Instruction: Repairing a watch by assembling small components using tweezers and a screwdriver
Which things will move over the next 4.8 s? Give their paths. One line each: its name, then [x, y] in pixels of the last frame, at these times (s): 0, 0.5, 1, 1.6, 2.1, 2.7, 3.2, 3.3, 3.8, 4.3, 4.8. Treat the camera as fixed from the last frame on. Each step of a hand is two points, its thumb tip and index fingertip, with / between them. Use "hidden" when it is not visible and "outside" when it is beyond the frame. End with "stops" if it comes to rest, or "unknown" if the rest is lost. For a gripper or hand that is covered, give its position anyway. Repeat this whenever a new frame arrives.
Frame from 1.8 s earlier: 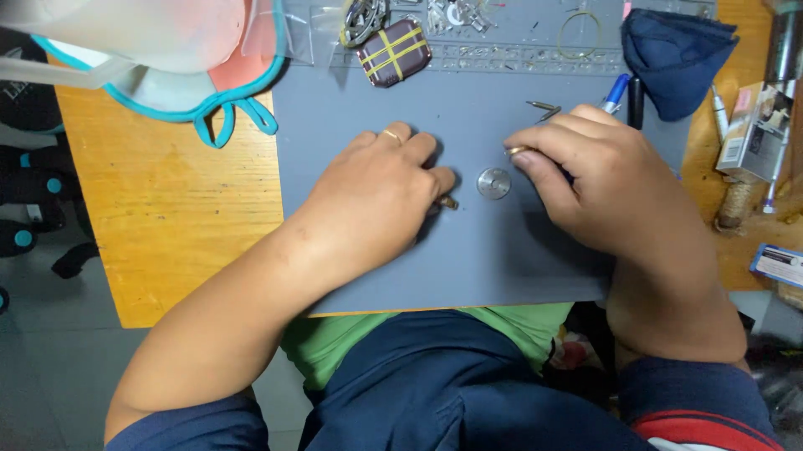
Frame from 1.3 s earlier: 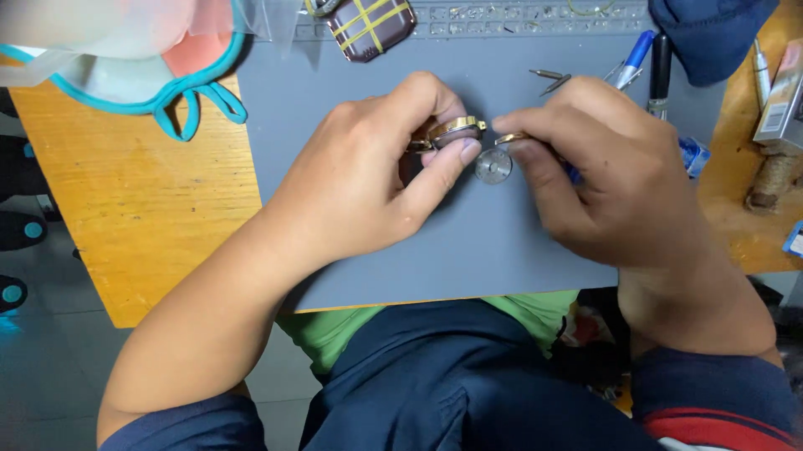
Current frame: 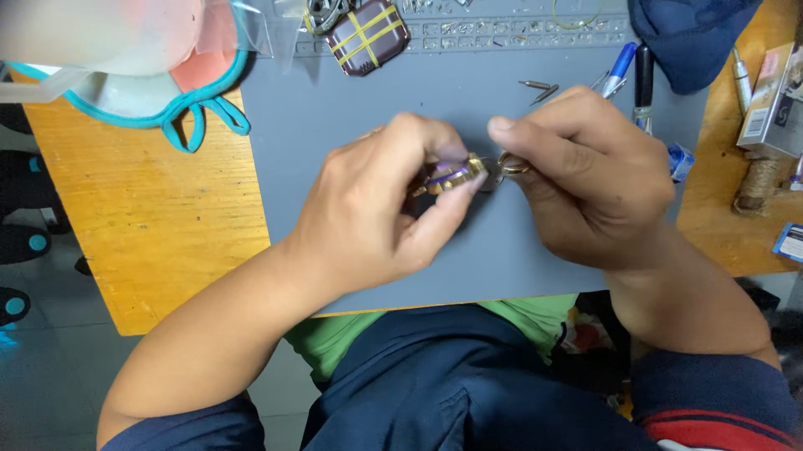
gold watch with blue bezel: [453, 177] [433, 153] [470, 203] [478, 192] [472, 178] [450, 186] [398, 128] [415, 134] [432, 167] [466, 197] [464, 195]
gold watch bracelet half: [513, 165] [538, 157] [539, 215] [541, 188] [541, 171] [510, 178] [425, 83] [448, 84] [471, 129] [497, 171] [487, 176]
tiny watch band pin: hidden hidden hidden hidden hidden hidden hidden hidden hidden [514, 181] [479, 188]
left hand: [470, 178]/[449, 164] [464, 192]/[497, 143] [501, 208]/[506, 193] [504, 196]/[495, 176] [486, 190]/[492, 170] [472, 180]/[472, 182] [416, 119]/[411, 118] [431, 124]/[424, 128] [455, 158]/[436, 148] [476, 188]/[467, 176] [470, 176]/[464, 167]
right hand: [507, 151]/[499, 130] [542, 158]/[516, 113] [551, 176]/[540, 191] [515, 166]/[516, 169] [536, 165]/[520, 170] [497, 173]/[492, 179] [438, 202]/[448, 176] [434, 202]/[432, 154] [452, 182]/[441, 174] [538, 171]/[533, 174] [497, 186]/[499, 187]

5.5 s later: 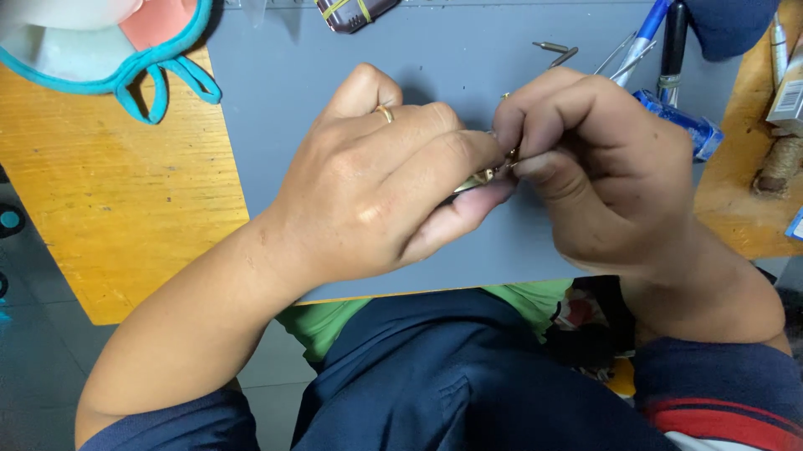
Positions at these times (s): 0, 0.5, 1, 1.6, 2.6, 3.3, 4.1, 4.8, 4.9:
gold watch with blue bezel: [473, 183] [457, 184] [442, 176] [431, 166] [465, 128] [480, 158] [473, 151] stops
gold watch bracelet half: [511, 153] [490, 132] [488, 141] [495, 141] [509, 130] [506, 158] [505, 168] stops
tiny watch band pin: [514, 164] [499, 165] [491, 160] [487, 152] hidden hidden hidden hidden hidden
left hand: [502, 172]/[487, 152] [488, 165]/[481, 165] [472, 166]/[469, 173] [477, 159]/[469, 154] [470, 112]/[494, 99] [471, 133]/[509, 138] [480, 139]/[505, 117] [478, 141]/[503, 120] [479, 140]/[506, 114]
right hand: [530, 147]/[533, 152] [520, 155]/[518, 154] [512, 151]/[518, 143] [496, 156]/[538, 108] [515, 152]/[570, 99] [507, 168]/[544, 126] [503, 163]/[515, 154] [510, 162]/[519, 153] [509, 161]/[512, 158]

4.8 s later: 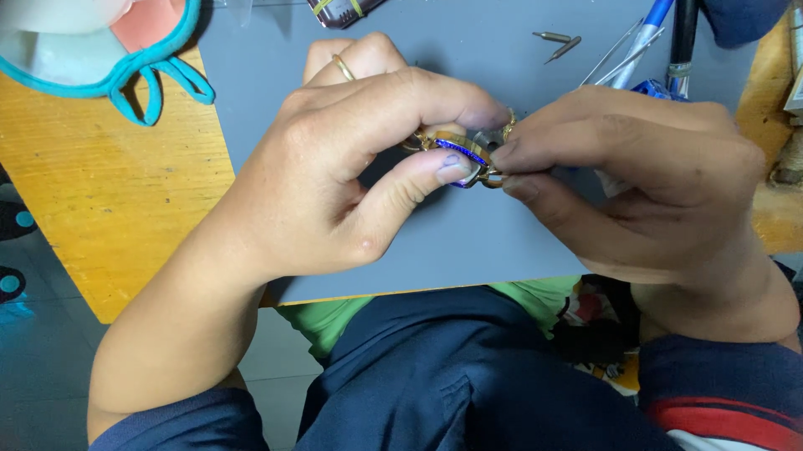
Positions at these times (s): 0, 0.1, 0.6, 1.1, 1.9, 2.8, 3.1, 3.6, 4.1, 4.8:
gold watch with blue bezel: [462, 159] [460, 159] [463, 160] [462, 161] [474, 171] [470, 95] [415, 26] [451, 48] [450, 42] [490, 106]
gold watch bracelet half: [497, 175] [497, 175] [495, 174] [499, 175] [508, 187] [498, 168] [434, 105] [435, 128] [431, 95] [460, 153]
left hand: [463, 150]/[491, 126] [464, 149]/[493, 120] [463, 150]/[491, 126] [463, 147]/[490, 129] [475, 159]/[494, 132] [466, 141]/[496, 130] [404, 67]/[445, 91] [430, 107]/[467, 110] [413, 103]/[462, 114] [455, 171]/[486, 164]
right hand: [501, 168]/[510, 159] [500, 167]/[503, 164] [507, 158]/[512, 169] [481, 197]/[510, 164] [478, 178]/[503, 179] [485, 202]/[516, 138] outside [591, 43]/[593, 26] [573, 69]/[570, 46] [594, 114]/[596, 92]

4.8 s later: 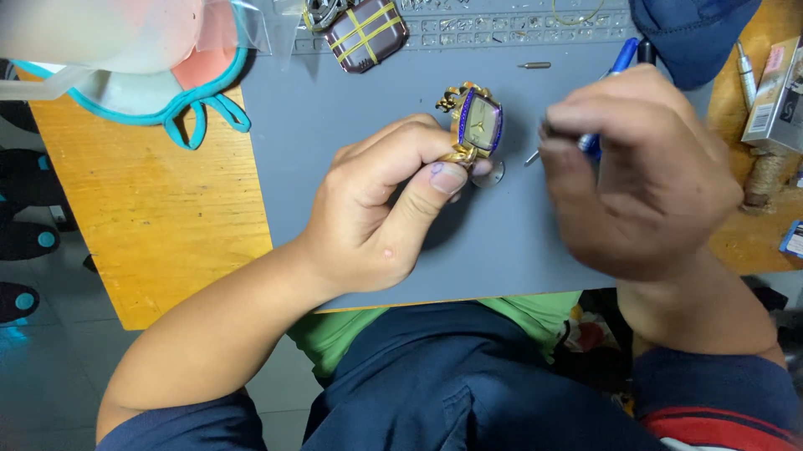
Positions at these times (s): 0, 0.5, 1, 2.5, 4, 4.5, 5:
gold watch with blue bezel: [478, 123] [500, 149] stops
gold watch bracelet half: [457, 158] [477, 184] stops
small metal pin punch bit: [550, 129] [509, 193] [508, 194] [507, 193] [500, 183] stops
left hand: [453, 168]/[477, 168] [471, 193]/[491, 187] [473, 192]/[486, 204] [471, 190]/[490, 194] [470, 182]/[484, 191] [471, 184]/[485, 183] [469, 182]/[490, 184]
right hand: [558, 131]/[561, 116] [522, 194]/[529, 190] [517, 196]/[530, 192] [519, 200]/[522, 193] [519, 191]/[514, 183] [516, 193]/[513, 181] [513, 187]/[516, 175]

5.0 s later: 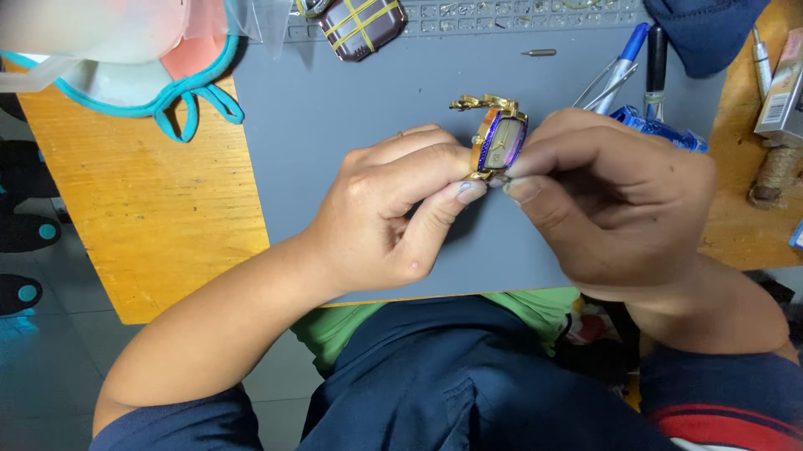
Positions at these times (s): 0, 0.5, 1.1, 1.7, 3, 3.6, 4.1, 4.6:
gold watch with blue bezel: [501, 142] [475, 100] [499, 113] [543, 97] [498, 162] [498, 182] [493, 185] [489, 190]
gold watch bracelet half: [479, 177] [459, 136] [471, 153] [468, 110] [465, 153] [480, 179] [479, 181] [477, 187]
small metal pin punch bit: [504, 179] [505, 143] hidden hidden hidden hidden hidden [543, 108]
left hand: [470, 176]/[492, 177] [459, 148]/[481, 145] [467, 169]/[493, 154] [449, 127]/[458, 122] [453, 155]/[462, 187] [469, 179]/[475, 211] [469, 181]/[476, 216] [482, 179]/[495, 216]
right hand: [517, 180]/[520, 168] [530, 142]/[523, 135] [577, 129]/[497, 140] [675, 53]/[609, 30] [551, 132]/[543, 111] [511, 186]/[511, 158] [499, 185]/[500, 163] [495, 183]/[494, 175]

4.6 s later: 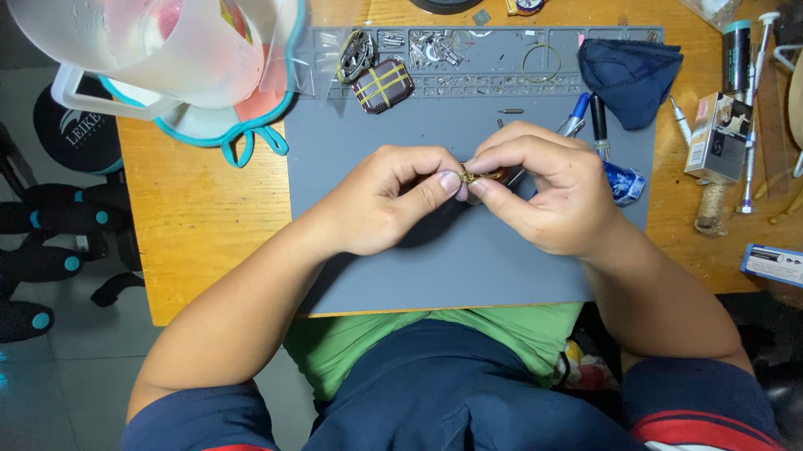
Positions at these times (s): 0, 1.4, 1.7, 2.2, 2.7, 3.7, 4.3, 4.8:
gold watch with blue bezel: [467, 180] [460, 176] [458, 159] [456, 159] [464, 156] [441, 131] [460, 147] [449, 177]
gold watch bracelet half: [458, 177] [429, 178] [430, 164] [434, 173] [450, 164] [473, 132] [481, 152] [468, 161]
left hand: [461, 170]/[471, 198] [452, 180]/[453, 202] [449, 175]/[455, 181] [453, 178]/[453, 184] [454, 176]/[460, 167] [436, 130]/[457, 122] [442, 136]/[466, 115] [466, 195]/[470, 170]
right hand: [471, 177]/[470, 171] [469, 171]/[461, 173] [471, 166]/[466, 168] [469, 169]/[464, 168] [482, 163]/[480, 156] [480, 153]/[474, 139] [482, 164]/[490, 149] [470, 171]/[482, 157]

